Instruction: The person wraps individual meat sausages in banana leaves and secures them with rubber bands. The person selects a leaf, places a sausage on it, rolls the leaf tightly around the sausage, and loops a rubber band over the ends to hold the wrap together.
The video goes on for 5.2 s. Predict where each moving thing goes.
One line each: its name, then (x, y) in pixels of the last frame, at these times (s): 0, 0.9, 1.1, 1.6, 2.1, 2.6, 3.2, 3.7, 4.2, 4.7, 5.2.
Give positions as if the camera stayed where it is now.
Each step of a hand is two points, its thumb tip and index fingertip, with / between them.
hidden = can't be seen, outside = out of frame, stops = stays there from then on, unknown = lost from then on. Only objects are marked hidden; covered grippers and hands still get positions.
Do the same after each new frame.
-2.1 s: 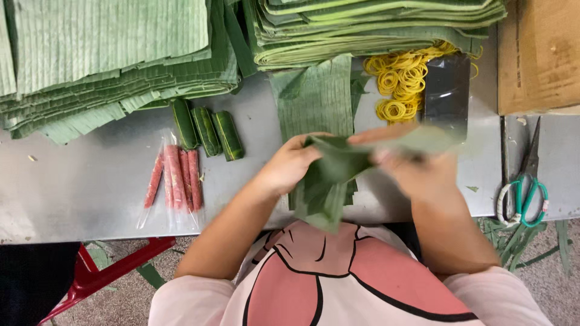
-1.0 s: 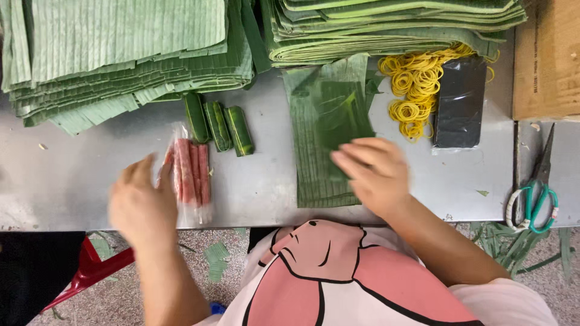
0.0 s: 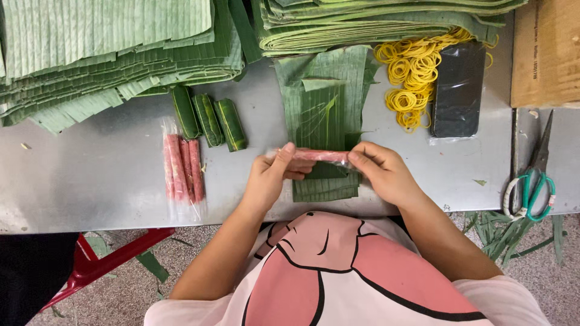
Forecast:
small dark banana leaf piece: (322, 127) (322, 117) (316, 120) (314, 114) (317, 138) (320, 134) (324, 125) hidden hidden hidden hidden
banana leaf wrapper: (323, 122) (323, 122) (323, 122) (318, 122) (319, 113) (320, 109) (322, 105) (323, 100) (316, 94) (334, 135) (330, 147)
left hand: (290, 147)/(305, 156) (321, 148)/(316, 138) (314, 160)/(313, 142) (313, 201)/(313, 180) (311, 174)/(313, 165) (315, 166)/(318, 149) (317, 145)/(314, 133) (317, 125)/(315, 110) (313, 116)/(306, 87) (339, 150)/(337, 119) (342, 159)/(336, 139)
right hand: (351, 157)/(350, 165) (333, 156)/(329, 143) (331, 159)/(328, 142) (327, 146)/(321, 127) (333, 176)/(325, 154) (330, 170)/(328, 150) (330, 153)/(327, 130) (331, 129)/(326, 107) (333, 115)/(320, 89) (352, 136)/(344, 97) (343, 190)/(326, 156)

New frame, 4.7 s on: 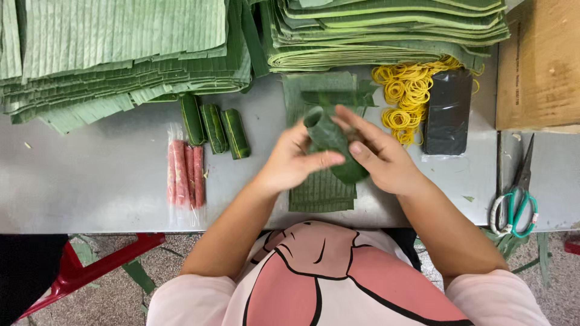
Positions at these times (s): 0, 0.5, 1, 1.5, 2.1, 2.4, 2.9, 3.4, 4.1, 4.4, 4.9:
banana leaf wrapper: (334, 145) (329, 156) (355, 157) (359, 183) (363, 178) (369, 183) (358, 171) (350, 161) (358, 188) (357, 180) (336, 176)
yellow rubber band: hidden hidden hidden hidden hidden hidden (409, 135) (394, 135) (372, 134) (367, 143) (363, 153)
left hand: (339, 159)/(338, 130) (341, 168)/(335, 149) (348, 200)/(342, 117) (344, 189)/(368, 150) (354, 214)/(359, 141) (348, 197)/(381, 159) (356, 199)/(353, 144) (354, 197)/(342, 124) (344, 214)/(352, 155) (358, 217)/(354, 140) (338, 218)/(337, 137)
right hand: (350, 147)/(344, 110) (341, 198)/(326, 164) (359, 189)/(357, 141) (348, 194)/(348, 176) (381, 154)/(371, 137) (389, 166)/(377, 160) (392, 121)/(384, 110) (413, 109)/(414, 105) (377, 149)/(368, 139) (369, 160)/(364, 154) (435, 149)/(395, 134)

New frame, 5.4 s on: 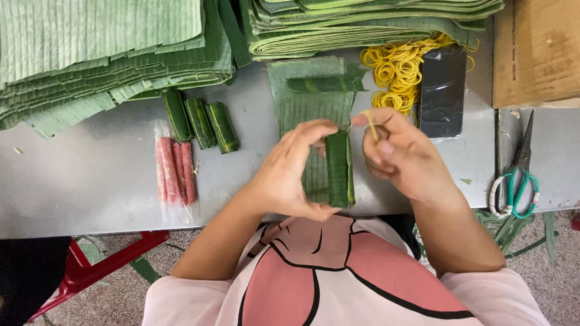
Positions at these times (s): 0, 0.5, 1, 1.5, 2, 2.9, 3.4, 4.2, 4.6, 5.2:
banana leaf wrapper: (339, 169) (327, 147) (312, 157) (333, 163) (235, 148) (218, 114) (213, 118) stops
yellow rubber band: (350, 154) (320, 154) (309, 166) (325, 164) (235, 148) (221, 129) (213, 119) stops
folded banana leaf piece: hidden hidden hidden hidden hidden hidden hidden (269, 83) (257, 91) (323, 104)
pink sausage in plastic: (169, 169) (169, 169) (169, 169) (169, 169) (169, 169) (169, 169) (175, 157) (158, 153) stops
left hand: (334, 204)/(332, 130) (324, 184)/(326, 112) (339, 178)/(290, 133) (344, 200)/(332, 117) (260, 185)/(229, 117) (249, 113)/(219, 80) (206, 178)/(161, 147) (250, 75)/(272, 67) (273, 119)/(271, 101) (296, 128)/(305, 108)
right hand: (395, 136)/(360, 120) (333, 188)/(337, 183) (379, 148)/(348, 110) (348, 177)/(331, 146) (342, 168)/(339, 153) (455, 126)/(455, 118) unknown

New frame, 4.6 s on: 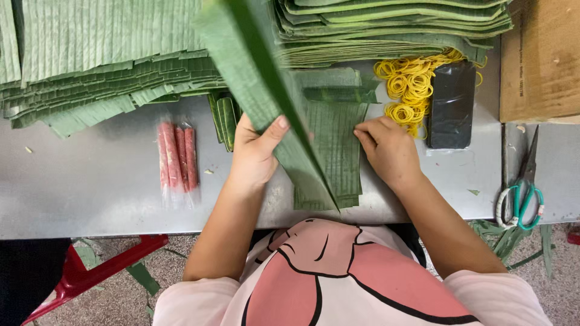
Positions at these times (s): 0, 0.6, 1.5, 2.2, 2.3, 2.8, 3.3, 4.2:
folded banana leaf piece: (267, 95) (331, 109) (305, 99) (257, 98) (300, 112) (339, 185) (340, 167) (366, 145)
left hand: (282, 123)/(281, 105) (304, 132)/(313, 113) (305, 124)/(309, 111) (268, 109)/(277, 98) (314, 141)/(320, 125) (341, 158)/(350, 164) (331, 159)/(342, 157) (264, 160)/(256, 144)
right hand: (356, 133)/(359, 127) (373, 143)/(365, 141) (340, 128)/(349, 109) (430, 157)/(408, 116) (427, 159)/(412, 103) (357, 231)/(340, 182) (520, 123)/(531, 123) (375, 154)/(375, 140)

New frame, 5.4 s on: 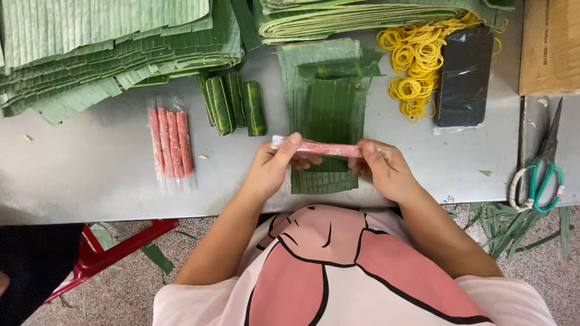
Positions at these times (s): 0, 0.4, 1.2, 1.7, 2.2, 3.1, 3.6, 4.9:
folded banana leaf piece: (330, 122) (330, 122) (323, 109) (323, 95) (320, 128) hidden hidden hidden
pink sausage in plastic: (326, 149) (323, 148) hidden hidden (306, 132) hidden hidden hidden
banana leaf wrapper: (324, 118) (324, 118) (324, 118) (324, 118) (319, 111) (322, 98) (325, 93) (322, 66)
left hand: (298, 140)/(312, 150) (308, 144)/(298, 148) (319, 138)/(317, 124) (318, 104)/(314, 95) (312, 188)/(320, 168) (326, 133)/(318, 123) (325, 118)/(322, 106) (320, 88)/(313, 69)
right hand: (368, 145)/(352, 165) (341, 147)/(352, 148) (337, 141)/(336, 123) (338, 115)/(332, 99) (335, 144)/(330, 123) (338, 151)/(335, 128) (337, 131)/(337, 112) (343, 88)/(330, 68)

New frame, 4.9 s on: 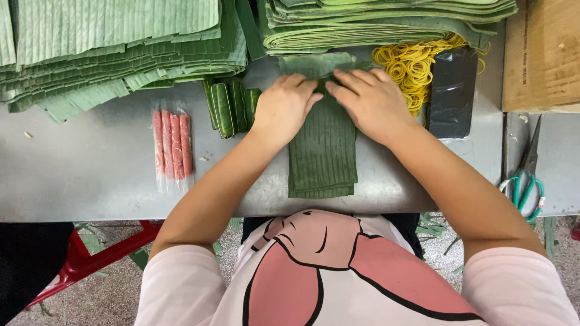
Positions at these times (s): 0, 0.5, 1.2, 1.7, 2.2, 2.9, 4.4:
banana leaf wrapper: (322, 81) (336, 119) (350, 157) (350, 171) (345, 151) (360, 172) (312, 141)
left hand: (319, 102)/(313, 84) (337, 136)/(343, 103) (341, 203)/(341, 115) (337, 170)/(357, 141) (345, 184)/(345, 128) (352, 199)/(356, 139) (305, 159)/(318, 115)
right hand: (342, 102)/(329, 83) (355, 126)/(350, 88) (351, 193)/(351, 140) (345, 178)/(342, 159) (362, 174)/(358, 142) (386, 154)/(365, 143) (333, 190)/(337, 178)

